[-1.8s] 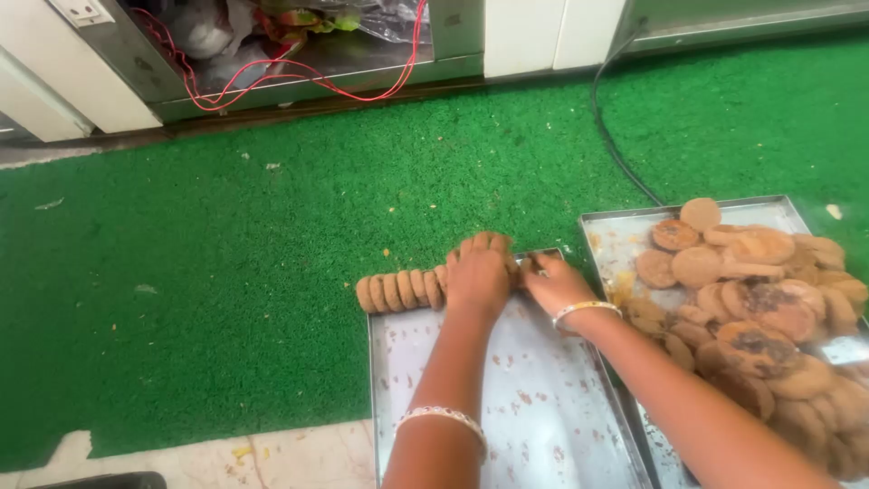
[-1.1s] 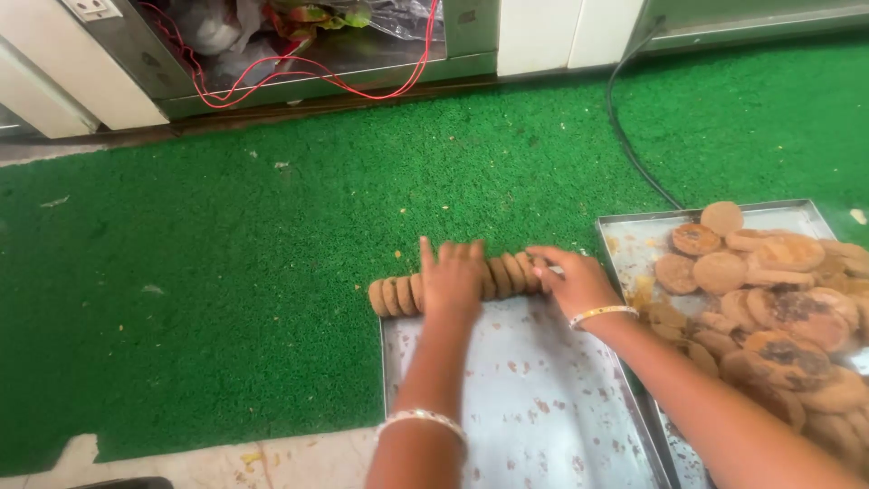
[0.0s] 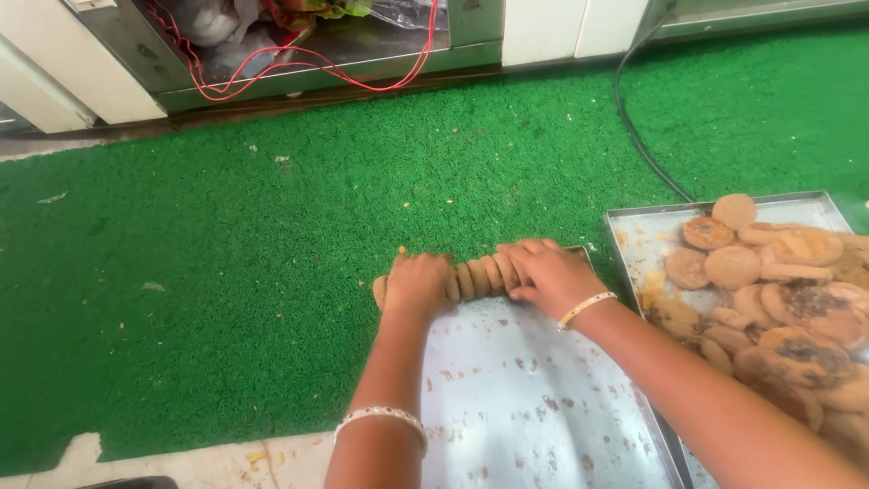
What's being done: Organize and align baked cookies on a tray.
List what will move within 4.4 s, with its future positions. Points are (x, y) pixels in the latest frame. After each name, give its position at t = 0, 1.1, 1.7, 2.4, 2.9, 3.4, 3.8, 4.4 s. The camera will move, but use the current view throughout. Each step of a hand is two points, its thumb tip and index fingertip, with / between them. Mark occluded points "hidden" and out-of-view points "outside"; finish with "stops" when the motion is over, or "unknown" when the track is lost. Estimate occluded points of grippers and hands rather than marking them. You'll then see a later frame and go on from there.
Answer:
left hand: (447, 309)/(442, 277) (515, 303)/(507, 249) (514, 263)/(514, 257) (469, 300)/(480, 252) (457, 323)/(445, 273) (495, 332)/(470, 239) (506, 334)/(473, 240) (639, 291)/(632, 237)
right hand: (514, 297)/(503, 248) (563, 269)/(529, 239) (560, 268)/(538, 242) (530, 302)/(517, 246) (522, 307)/(517, 241) (529, 322)/(527, 232) (548, 324)/(540, 234) (662, 253)/(677, 210)

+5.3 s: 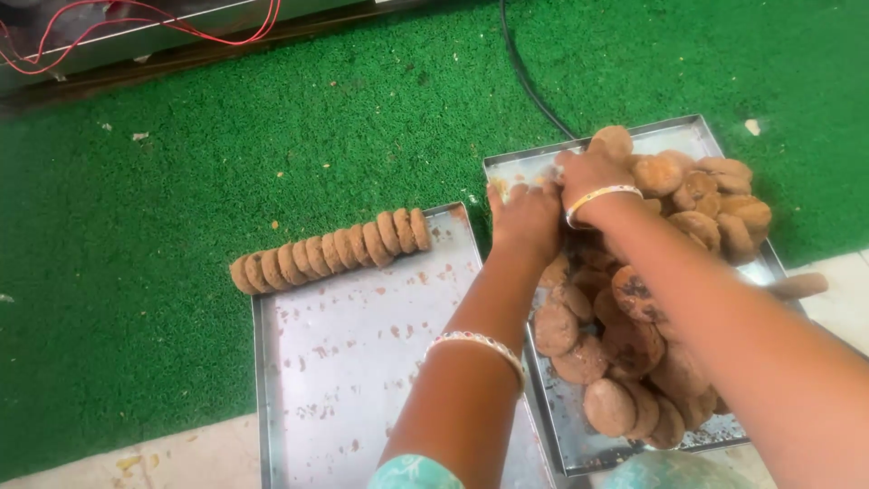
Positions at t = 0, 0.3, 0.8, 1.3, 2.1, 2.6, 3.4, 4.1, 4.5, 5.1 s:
round brown cookie: (566, 179) (544, 169) (451, 216) (434, 220) (429, 225) (429, 217) (436, 224) (427, 230) (425, 234) hidden
left hand: (544, 222)/(545, 189) (540, 207)/(534, 156) (424, 224)/(425, 190) (417, 223)/(418, 206) (433, 229)/(421, 208) (443, 245)/(430, 200) (431, 213)/(429, 206) (440, 237)/(432, 198) (434, 240)/(429, 193) (503, 230)/(506, 209)
right hand: (564, 186)/(559, 161) (544, 163)/(543, 152) (457, 200)/(468, 204) (436, 217)/(443, 210) (451, 232)/(434, 217) (454, 227)/(440, 213) (455, 209)/(452, 193) (455, 230)/(438, 190) (453, 227)/(441, 185) (537, 238)/(528, 215)

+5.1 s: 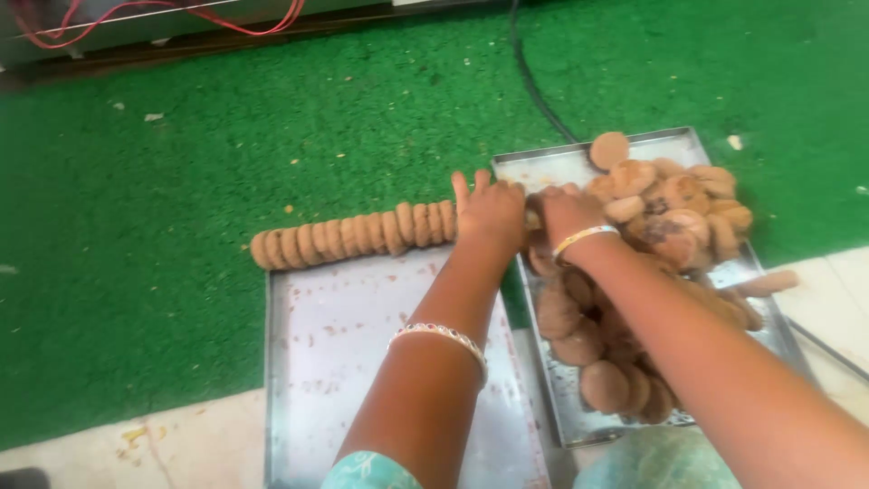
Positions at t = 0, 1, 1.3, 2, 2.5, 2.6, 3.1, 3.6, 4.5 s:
round dark-baked cookie: (535, 212) (550, 196) (506, 186) (467, 214) stops
left hand: (511, 220)/(513, 202) (536, 216)/(544, 186) (517, 201)/(500, 173) (451, 199)/(451, 199) (454, 234)/(455, 191) (457, 236)/(456, 186) (451, 224)/(465, 189) (503, 242)/(518, 179) (539, 228)/(543, 189)
right hand: (540, 230)/(532, 209) (570, 202)/(557, 183) (524, 194)/(513, 168) (462, 225)/(468, 182) (483, 229)/(469, 190) (485, 224)/(470, 193) (498, 221)/(480, 159) (551, 199)/(531, 179) (578, 207)/(568, 205)

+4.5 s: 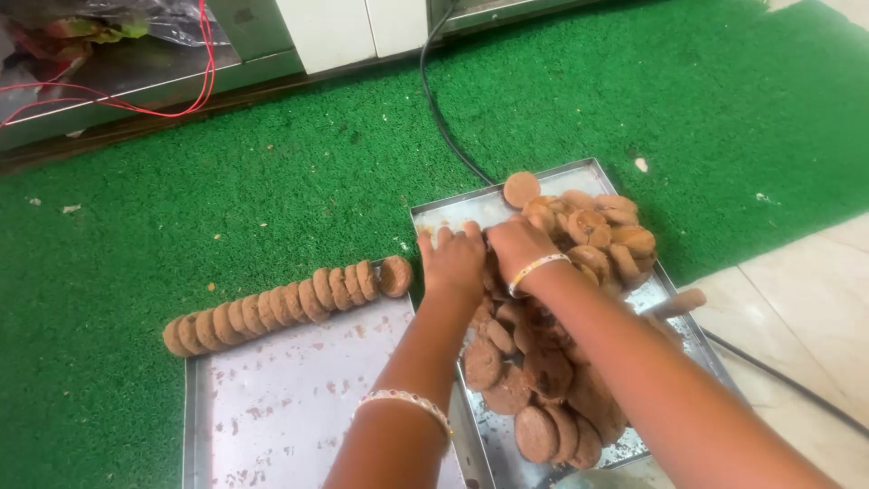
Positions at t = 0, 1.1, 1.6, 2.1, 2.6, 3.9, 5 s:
round brown cookie: (490, 253) (428, 243) (401, 267) (402, 265) (398, 266) (389, 273) (385, 274)
left hand: (468, 275)/(467, 235) (406, 254)/(407, 247) (387, 270)/(387, 238) (390, 282)/(381, 238) (381, 282)/(380, 240) (371, 284)/(361, 237) (247, 378)/(183, 320)
right hand: (503, 249)/(494, 247) (431, 245)/(445, 227) (422, 266)/(403, 255) (404, 287)/(395, 240) (408, 281)/(399, 247) (405, 284)/(401, 258) (243, 372)/(203, 305)

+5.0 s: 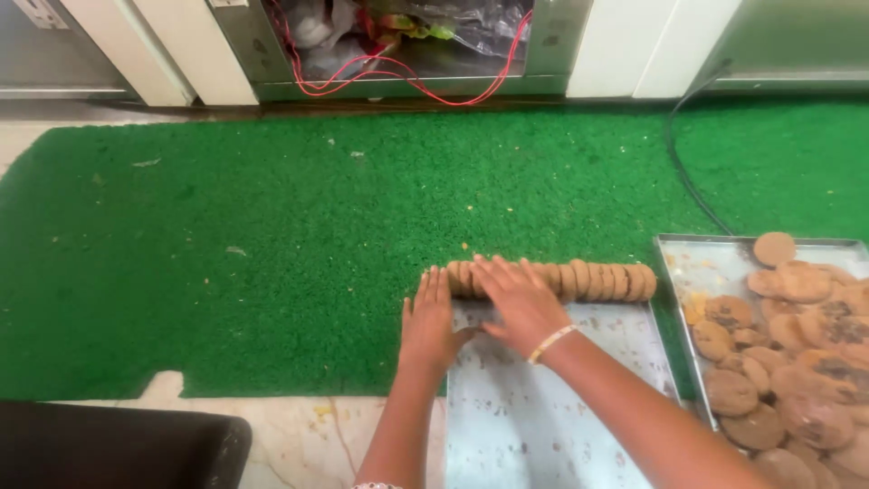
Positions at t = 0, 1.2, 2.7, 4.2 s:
left hand: (474, 335)/(440, 269) (458, 335)/(449, 266) (464, 324)/(475, 267) (487, 314)/(504, 266)
right hand: (483, 327)/(472, 261) (480, 331)/(461, 278) (500, 315)/(489, 269) (534, 311)/(541, 268)

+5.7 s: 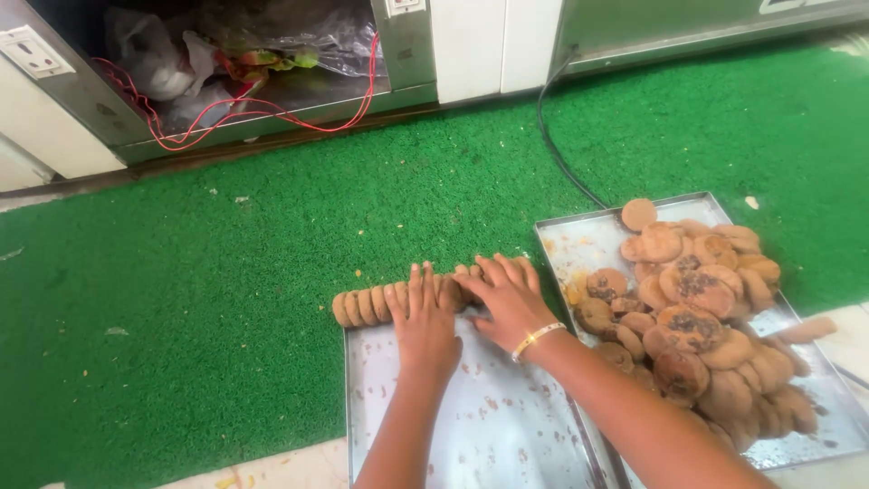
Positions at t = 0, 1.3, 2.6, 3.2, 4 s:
left hand: (442, 331)/(441, 277) (454, 327)/(455, 269) (479, 324)/(485, 268) (492, 329)/(492, 271) (501, 326)/(512, 267)
right hand: (476, 322)/(459, 276) (492, 319)/(476, 263) (514, 318)/(501, 264) (522, 314)/(511, 268) (542, 311)/(528, 263)

